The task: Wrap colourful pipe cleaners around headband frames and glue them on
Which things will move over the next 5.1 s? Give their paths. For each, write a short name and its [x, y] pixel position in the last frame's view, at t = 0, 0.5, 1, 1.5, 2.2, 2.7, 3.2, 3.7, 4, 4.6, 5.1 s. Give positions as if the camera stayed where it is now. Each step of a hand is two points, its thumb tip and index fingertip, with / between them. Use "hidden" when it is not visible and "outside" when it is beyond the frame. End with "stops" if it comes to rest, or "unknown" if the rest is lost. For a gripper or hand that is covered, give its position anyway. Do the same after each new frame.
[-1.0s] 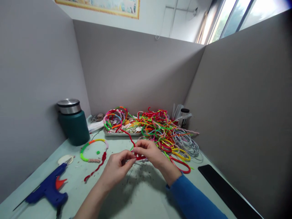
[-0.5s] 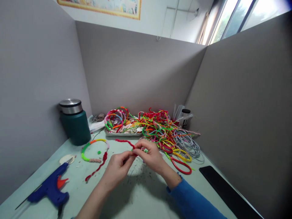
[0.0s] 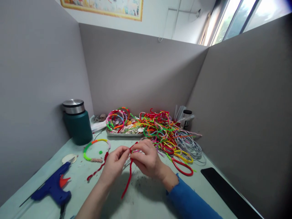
grey headband frame: [130, 162] [129, 161] [134, 165] [137, 167] [139, 164] [139, 162] [134, 163] [129, 163] [131, 162] [134, 162] [135, 170]
red pipe cleaner: [131, 161] [129, 156] [134, 151] [137, 154] [140, 153] [140, 150] [136, 157] [132, 156] [130, 155] stops
left hand: [131, 150]/[131, 153] [131, 149]/[131, 151] [132, 151]/[135, 152] [135, 153]/[138, 155] [137, 158]/[136, 160] [136, 157]/[135, 160] [133, 152]/[134, 154] [130, 149]/[130, 150] [130, 148]/[129, 150] [129, 149]/[129, 151] [131, 150]/[131, 150]
right hand: [134, 158]/[131, 158] [136, 157]/[132, 151] [136, 152]/[134, 155] [137, 160]/[131, 163] [138, 151]/[140, 146] [136, 150]/[139, 149] [135, 156]/[132, 158] [133, 158]/[130, 161] [142, 144]/[137, 141] [137, 152]/[133, 151] [132, 167]/[127, 167]

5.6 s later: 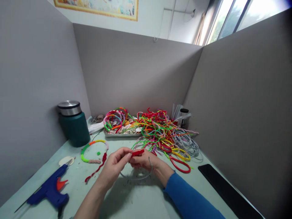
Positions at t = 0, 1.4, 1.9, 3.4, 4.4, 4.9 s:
grey headband frame: [136, 168] [128, 160] [126, 163] [136, 167] [132, 163] [135, 166]
red pipe cleaner: [137, 153] [131, 150] [129, 146] [141, 158] [132, 149] [137, 154]
left hand: [132, 154]/[133, 155] [130, 149]/[130, 152] [129, 149]/[127, 150] [135, 157]/[133, 161] [130, 151]/[131, 151] [132, 156]/[133, 155]
right hand: [130, 161]/[131, 162] [132, 154]/[131, 155] [129, 158]/[131, 158] [138, 148]/[139, 148] [132, 165]/[132, 157] [136, 161]/[134, 164]

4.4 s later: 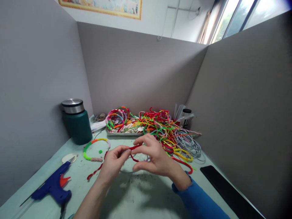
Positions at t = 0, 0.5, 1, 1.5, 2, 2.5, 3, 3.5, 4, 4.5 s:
grey headband frame: [134, 162] [137, 165] [138, 164] [139, 162] [137, 159] [132, 161] [136, 161] [138, 167] stops
red pipe cleaner: [134, 148] [139, 153] [142, 153] [144, 157] [136, 152] [134, 147] [138, 148] [140, 151] [143, 151] [146, 159]
left hand: [132, 150]/[133, 150] [134, 155]/[135, 154] [136, 154]/[137, 154] [139, 159]/[138, 160] [135, 153]/[135, 156] [133, 150]/[133, 153] [133, 151]/[134, 154] [134, 151]/[138, 150] [135, 153]/[136, 152] [139, 159]/[137, 162]
right hand: [134, 164]/[135, 156] [139, 161]/[136, 163] [138, 153]/[139, 152] [139, 150]/[140, 150] [138, 152]/[138, 153] [135, 157]/[136, 159] [144, 140]/[143, 145] [137, 160]/[137, 161] [137, 159]/[137, 158] [140, 151]/[142, 149]

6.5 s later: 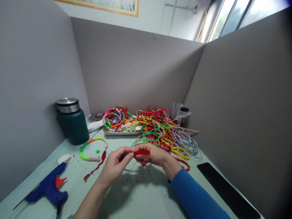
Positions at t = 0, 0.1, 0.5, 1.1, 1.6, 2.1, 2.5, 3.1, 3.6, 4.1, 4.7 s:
grey headband frame: [136, 164] [136, 164] [137, 166] [134, 163] [132, 163] [134, 163] [135, 166] [136, 168] [136, 167] [134, 164] [130, 162]
red pipe cleaner: [141, 153] [141, 153] [143, 160] [133, 150] [131, 147] [137, 149] [139, 151] [143, 158] [144, 159] [138, 152] [135, 148]
left hand: [133, 154]/[134, 154] [133, 154]/[133, 154] [136, 159]/[133, 162] [132, 150]/[132, 152] [130, 149]/[130, 149] [130, 149]/[132, 150] [131, 150]/[134, 152] [133, 155]/[133, 157] [136, 157]/[134, 160] [134, 153]/[135, 155] [130, 148]/[129, 150]
right hand: [136, 157]/[137, 156] [136, 157]/[137, 156] [137, 151]/[139, 152] [136, 151]/[137, 154] [130, 157]/[133, 157] [136, 150]/[135, 151] [132, 157]/[132, 158] [135, 155]/[136, 158] [138, 153]/[139, 155] [136, 152]/[137, 153] [136, 147]/[135, 145]

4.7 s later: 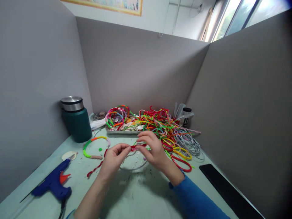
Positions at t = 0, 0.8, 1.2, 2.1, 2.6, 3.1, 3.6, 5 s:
grey headband frame: [133, 160] [137, 163] [139, 166] [137, 166] [136, 166] [137, 163] [137, 166] [133, 174]
red pipe cleaner: [137, 147] [142, 150] [143, 152] [141, 157] [139, 153] [137, 148] [136, 150] [137, 155]
left hand: [132, 147]/[131, 149] [134, 150]/[135, 150] [133, 151]/[132, 154] [138, 156]/[137, 159] [135, 150]/[133, 152] [134, 149]/[133, 149] [135, 151]/[134, 151] [132, 153]/[132, 156]
right hand: [139, 146]/[138, 144] [136, 156]/[135, 157] [135, 155]/[136, 155] [140, 154]/[141, 158] [137, 152]/[138, 154] [137, 150]/[137, 151] [137, 151]/[137, 152] [141, 153]/[139, 158]

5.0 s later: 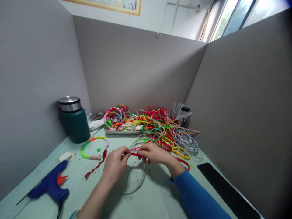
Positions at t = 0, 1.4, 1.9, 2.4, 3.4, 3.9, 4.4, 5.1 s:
grey headband frame: [131, 175] [132, 185] [133, 182] [134, 182] [131, 177] stops
red pipe cleaner: [136, 155] [138, 163] [139, 160] [140, 160] [135, 159] stops
green pipe cleaner: hidden [150, 135] [150, 131] [134, 138] [115, 135] [131, 132] [141, 138] [137, 132]
left hand: [130, 153]/[131, 156] [131, 160]/[133, 163] [131, 158]/[133, 162] [133, 158]/[134, 162] [133, 150]/[132, 155] [132, 149]/[130, 154] [129, 146]/[129, 149] [131, 148]/[129, 152]
right hand: [139, 153]/[138, 158] [153, 133]/[153, 135] [155, 129]/[154, 130] [136, 151]/[134, 150] [133, 150]/[132, 143] [133, 147]/[135, 145] [133, 147]/[136, 147] [132, 147]/[135, 149]

